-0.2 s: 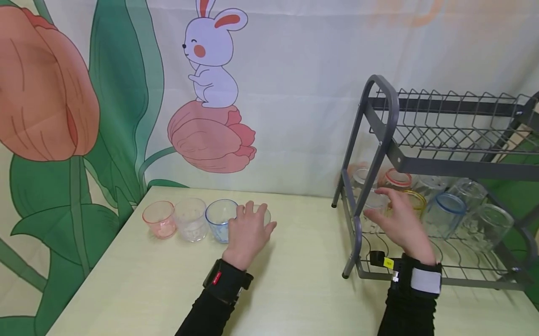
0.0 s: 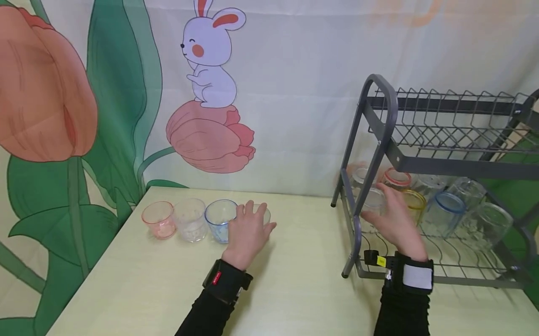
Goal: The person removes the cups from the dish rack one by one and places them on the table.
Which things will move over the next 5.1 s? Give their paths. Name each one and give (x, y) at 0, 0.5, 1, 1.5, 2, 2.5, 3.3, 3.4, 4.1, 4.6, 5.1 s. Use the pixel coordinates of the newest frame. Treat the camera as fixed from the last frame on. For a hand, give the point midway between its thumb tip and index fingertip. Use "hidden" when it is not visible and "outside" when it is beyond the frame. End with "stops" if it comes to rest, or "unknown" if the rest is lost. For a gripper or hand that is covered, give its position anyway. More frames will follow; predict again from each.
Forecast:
clear glass cup: (371, 209) (371, 208) (372, 209) (386, 203) (402, 203) (391, 204) (343, 205) (337, 206) (309, 212) (305, 215) (281, 226)
left hand: (265, 210) (264, 209) (268, 214) (269, 207) (283, 206) (296, 211) (296, 210) (295, 211) (286, 210) (283, 210) (272, 217)
right hand: (352, 195) (351, 198) (353, 199) (371, 193) (390, 193) (385, 192) (348, 192) (343, 193) (317, 198) (311, 203) (330, 205)

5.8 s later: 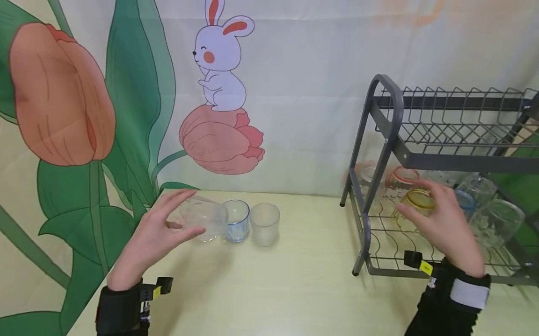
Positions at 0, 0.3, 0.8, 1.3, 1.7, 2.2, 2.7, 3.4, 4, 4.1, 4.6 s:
clear glass cup: (200, 218) (181, 225) (159, 248) (166, 248) (168, 246) (168, 245) (167, 245) (160, 247) stops
yellow glass cup: (414, 208) (414, 208) (414, 206) (412, 207) (413, 207) (410, 208) (408, 207) (413, 204) (430, 206) (435, 207) (407, 218)
left hand: (204, 206) (186, 211) (168, 229) (178, 228) (183, 227) (182, 225) (182, 225) (185, 217) (192, 209) (195, 209) (209, 206)
right hand: (384, 189) (385, 189) (390, 191) (389, 192) (389, 193) (388, 191) (388, 190) (394, 189) (415, 192) (420, 194) (401, 204)

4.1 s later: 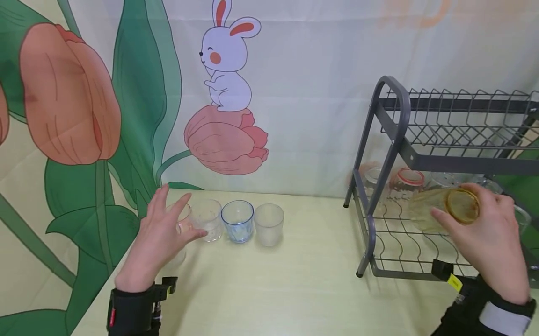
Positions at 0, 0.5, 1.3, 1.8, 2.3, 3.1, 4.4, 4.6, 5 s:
yellow glass cup: (443, 208) (414, 218) (338, 220) (315, 214) (327, 212) (325, 209) (270, 224) (253, 219) (231, 223)
left hand: (199, 209) (213, 206) (261, 208) (293, 210) (304, 207) (303, 206) (264, 216) (248, 211) (231, 214)
right hand: (425, 195) (407, 206) (341, 205) (321, 200) (329, 198) (328, 197) (374, 198) (397, 196) (426, 193)

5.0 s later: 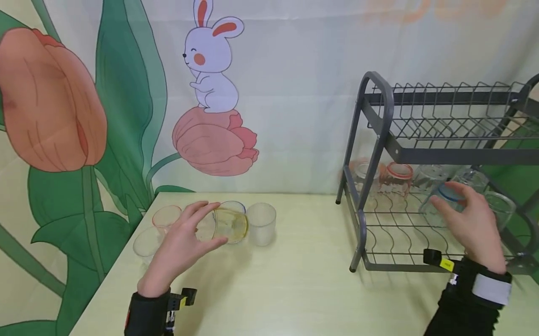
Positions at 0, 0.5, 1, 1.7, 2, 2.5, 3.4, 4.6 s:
yellow glass cup: (222, 225) (199, 241) (196, 249) (193, 249) stops
tall blue glass cup: (443, 203) (440, 204) (442, 205) (438, 204) (435, 206) (442, 211) (442, 207) (364, 206)
left hand: (222, 216) (205, 225) (206, 230) (206, 232) (205, 232) (205, 232) (211, 231) (260, 213)
right hand: (414, 187) (417, 190) (421, 191) (416, 189) (415, 190) (420, 192) (425, 189) (364, 198)

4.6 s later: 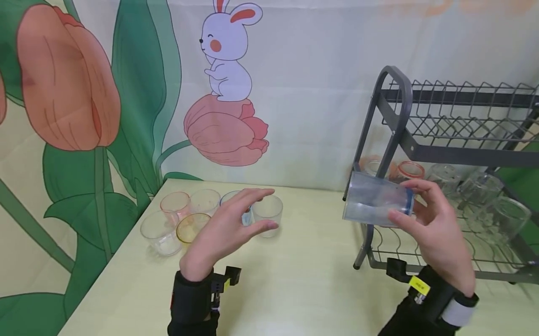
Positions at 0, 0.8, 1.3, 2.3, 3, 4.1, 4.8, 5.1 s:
tall blue glass cup: (379, 201) (336, 205) (327, 208) (319, 209) (301, 216) (241, 235) (232, 236) (232, 238)
clear patterned glass cup: (500, 221) (500, 221) (500, 221) (500, 221) (500, 221) (500, 221) (491, 213) (490, 214)
left hand: (269, 204) (288, 205) (292, 205) (292, 203) (282, 207) (246, 222) stops
right hand: (374, 195) (336, 196) (328, 200) (321, 200) (369, 194) (475, 187) (475, 193) (470, 200)

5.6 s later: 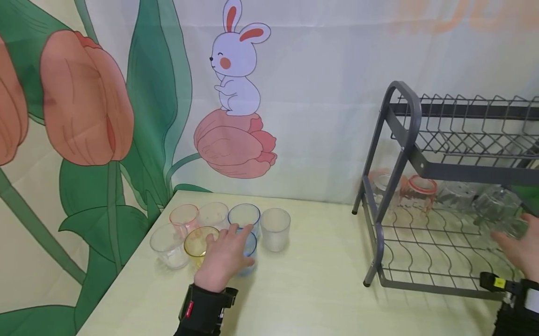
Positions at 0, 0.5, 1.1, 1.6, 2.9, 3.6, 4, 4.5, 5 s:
clear patterned glass cup: (506, 234) (510, 234) (476, 231) (413, 231) (338, 234) (322, 235) (310, 235) (300, 247) (284, 255)
left hand: (250, 235) (259, 234) (268, 235) (296, 234) (308, 230) (302, 228) (296, 226) (294, 240) (283, 241)
right hand: (484, 218) (484, 211) (450, 208) (397, 218) (337, 222) (365, 216) (396, 217) (396, 196) (363, 177)

